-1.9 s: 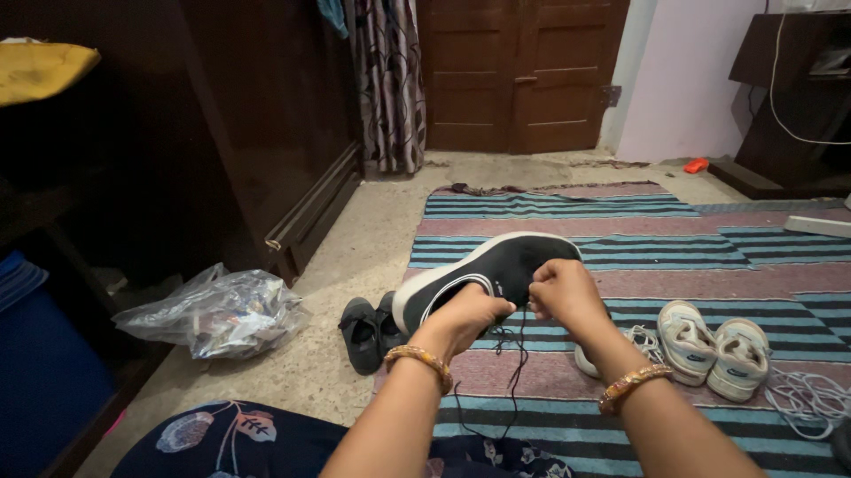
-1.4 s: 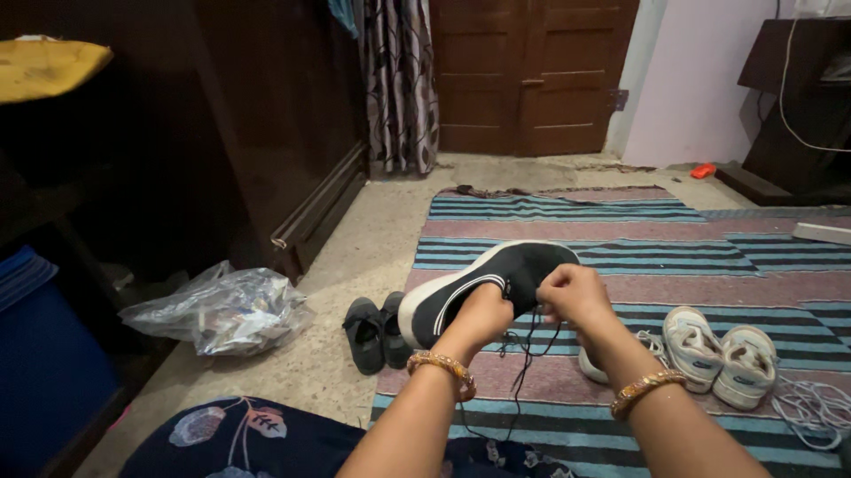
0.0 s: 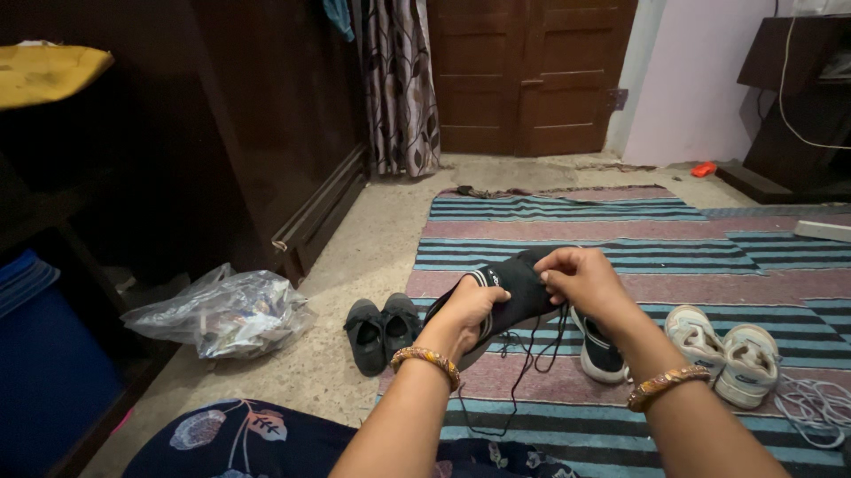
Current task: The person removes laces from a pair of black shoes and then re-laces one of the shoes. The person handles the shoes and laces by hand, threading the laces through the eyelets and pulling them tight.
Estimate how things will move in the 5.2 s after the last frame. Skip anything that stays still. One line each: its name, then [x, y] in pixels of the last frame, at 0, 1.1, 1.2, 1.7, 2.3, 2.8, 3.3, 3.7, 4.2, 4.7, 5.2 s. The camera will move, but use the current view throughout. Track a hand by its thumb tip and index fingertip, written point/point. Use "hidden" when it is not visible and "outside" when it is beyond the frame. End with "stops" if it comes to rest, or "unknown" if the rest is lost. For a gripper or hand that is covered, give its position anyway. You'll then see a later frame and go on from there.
right hand: [543, 276]/[537, 273] [549, 273]/[542, 268] [547, 275]/[539, 268] [537, 282]/[530, 275] [538, 298]/[527, 287] [535, 292]/[527, 283] [541, 290]/[529, 282] [542, 290]/[529, 279] [532, 297]/[522, 282] [523, 297]/[510, 281] [526, 292]/[506, 264]

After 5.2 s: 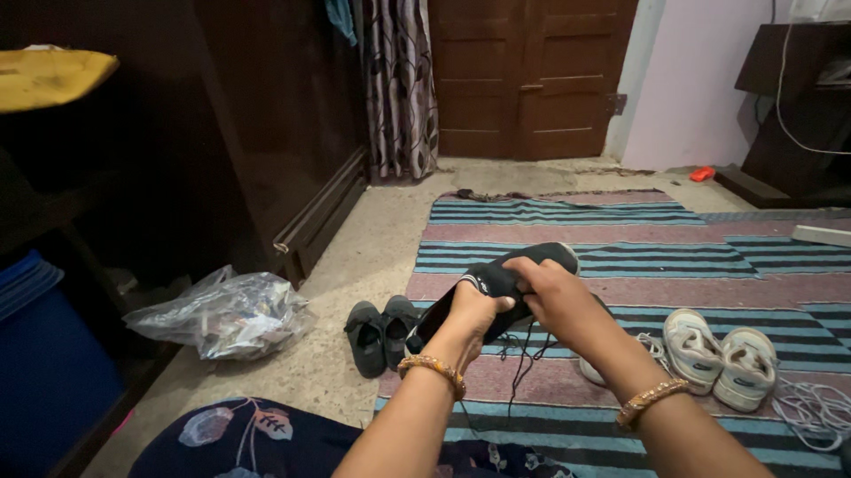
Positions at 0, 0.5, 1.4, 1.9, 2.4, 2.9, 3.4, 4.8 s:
black shoe with white sole: [495, 288] [492, 291] [471, 266] [417, 250] [416, 236] [485, 248] [500, 259] [504, 269]
black shoelace: [523, 358] [519, 357] [501, 331] [451, 290] [451, 267] [508, 332] [521, 332] [528, 341]
left hand: [515, 302]/[510, 284] [503, 302]/[498, 292] [478, 271]/[475, 259] [412, 247]/[415, 242] [396, 231]/[415, 228] [460, 233]/[485, 224] [480, 237]/[511, 238] [477, 244]/[508, 247]
right hand: [525, 294]/[506, 266] [524, 314]/[510, 302] [516, 278]/[507, 270] [733, 189]/[744, 197] [736, 247]/[731, 255] [533, 299]/[535, 300] [541, 270]/[538, 269] [537, 272]/[536, 266]

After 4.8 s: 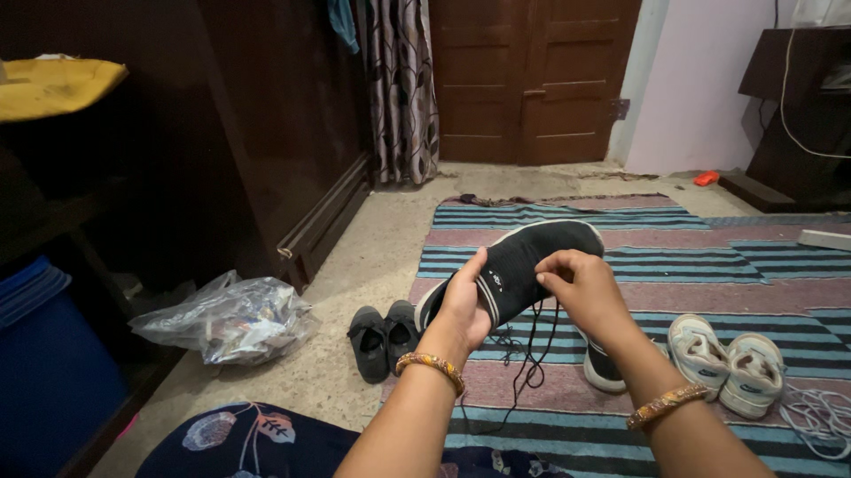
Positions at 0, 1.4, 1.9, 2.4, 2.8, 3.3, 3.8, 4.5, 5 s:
black shoe with white sole: [508, 275] [496, 266] [434, 270] [433, 267] [470, 278] [512, 280] [513, 284] stops
black shoelace: [532, 348] [515, 339] [496, 255] [476, 265] [510, 299] [527, 349] [525, 355] [527, 358] [534, 365]
left hand: [481, 250]/[512, 253] [462, 242]/[501, 240] [425, 238]/[454, 232] [403, 241]/[436, 234] [443, 249]/[477, 244] [496, 253]/[518, 253] [505, 264]/[523, 265] [506, 261]/[523, 266] [512, 264]/[527, 269]
right hand: [541, 278]/[540, 273] [542, 282]/[542, 287] [699, 205]/[695, 204] outside [711, 209]/[713, 206] [539, 268]/[537, 270] [534, 271]/[540, 273] [535, 279]/[542, 280] [544, 272]/[551, 271]

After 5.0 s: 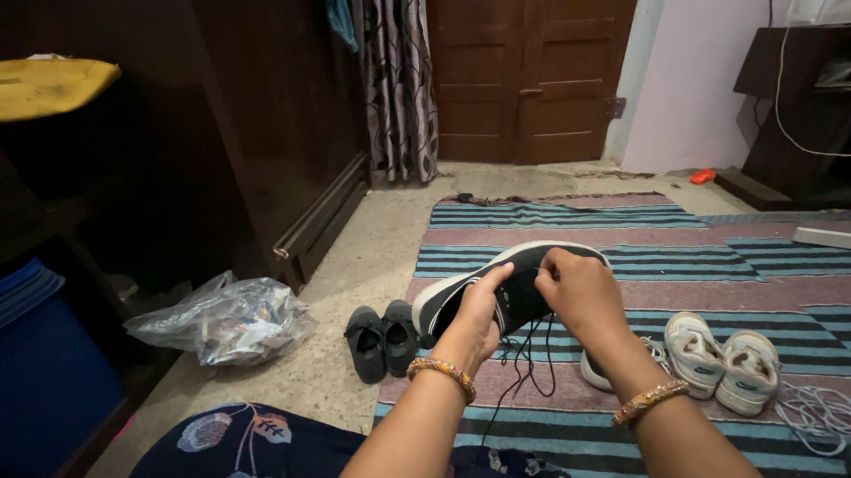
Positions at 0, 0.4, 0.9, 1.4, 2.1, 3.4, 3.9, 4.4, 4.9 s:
black shoe with white sole: [511, 288] [510, 290] [507, 286] [513, 284] [508, 292] [500, 304] [494, 305] [489, 300] [494, 293]
black shoelace: [529, 364] [527, 364] [526, 357] [530, 358] [524, 358] [521, 363] [514, 366] [506, 359] [512, 363]
left hand: [507, 264]/[521, 268] [505, 267]/[519, 272] [499, 262]/[517, 268] [493, 262]/[518, 263] [493, 260]/[518, 264] [497, 269]/[524, 273] [489, 273]/[508, 279] stops
right hand: [538, 271]/[546, 271] [536, 272]/[541, 271] [536, 271]/[539, 272] [536, 266]/[540, 264] [533, 273]/[537, 273] [528, 281]/[534, 281] [520, 287]/[529, 292] [506, 286]/[514, 291] [509, 282]/[516, 285]

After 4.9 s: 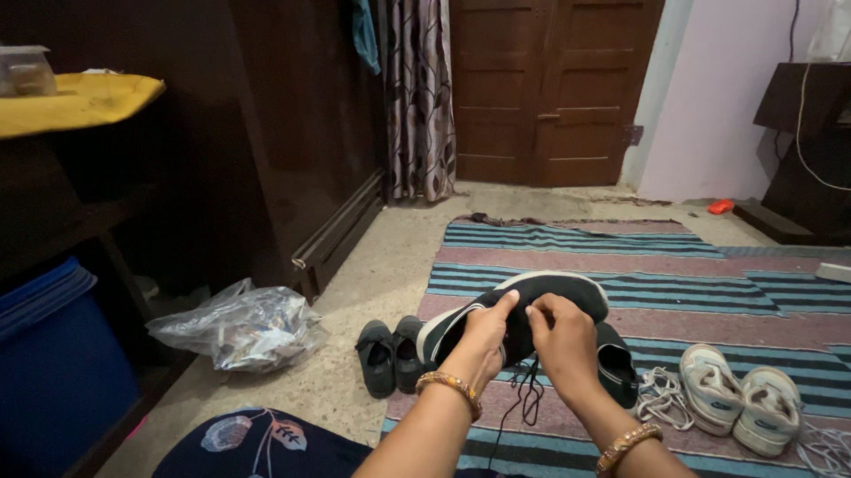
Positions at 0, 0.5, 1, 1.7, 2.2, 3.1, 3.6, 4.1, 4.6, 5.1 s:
black shoe with white sole: [512, 317] [504, 331] [497, 332] [500, 325] [502, 331] [503, 329] [501, 328] [499, 324] [500, 314] [502, 317]
black shoelace: [529, 390] [521, 392] [519, 392] [518, 387] [524, 393] [528, 393] [517, 390] [519, 389] [518, 374] [520, 376]
left hand: [513, 293]/[522, 303] [521, 307]/[521, 317] [520, 313]/[523, 324] [523, 306]/[527, 323] [521, 310]/[525, 319] [528, 309]/[528, 319] [525, 316]/[522, 330] [524, 312]/[520, 332] [529, 308]/[529, 328] [531, 303]/[532, 326]

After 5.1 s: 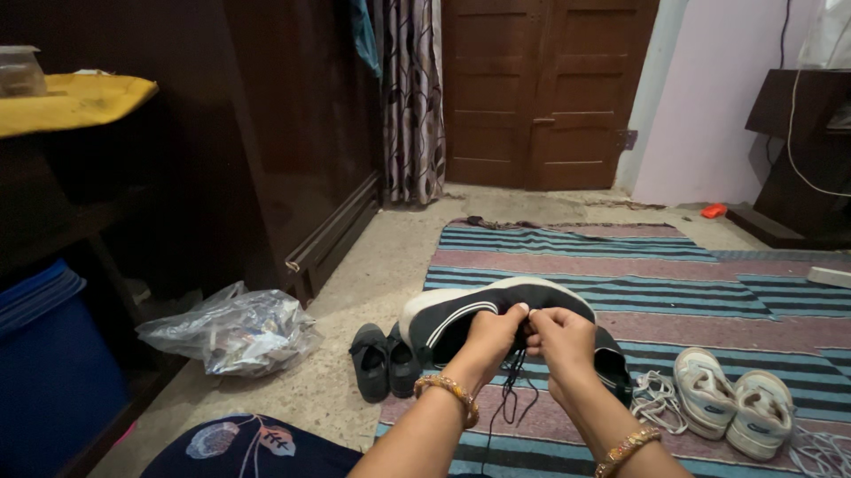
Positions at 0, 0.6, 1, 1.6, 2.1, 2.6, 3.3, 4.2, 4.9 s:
left hand: [524, 305]/[526, 328] [532, 312]/[527, 335] [522, 307]/[522, 331] [517, 297]/[524, 310] [525, 297]/[526, 322] [533, 296]/[530, 325] [536, 308]/[540, 334] [537, 295]/[548, 321] [533, 295]/[538, 328]
right hand: [533, 312]/[529, 319] [544, 309]/[540, 311] [534, 303]/[533, 302] [532, 307]/[535, 311] [536, 306]/[540, 309] [546, 302]/[540, 309] [551, 302]/[547, 309] [549, 303]/[548, 310] [544, 302]/[542, 302]

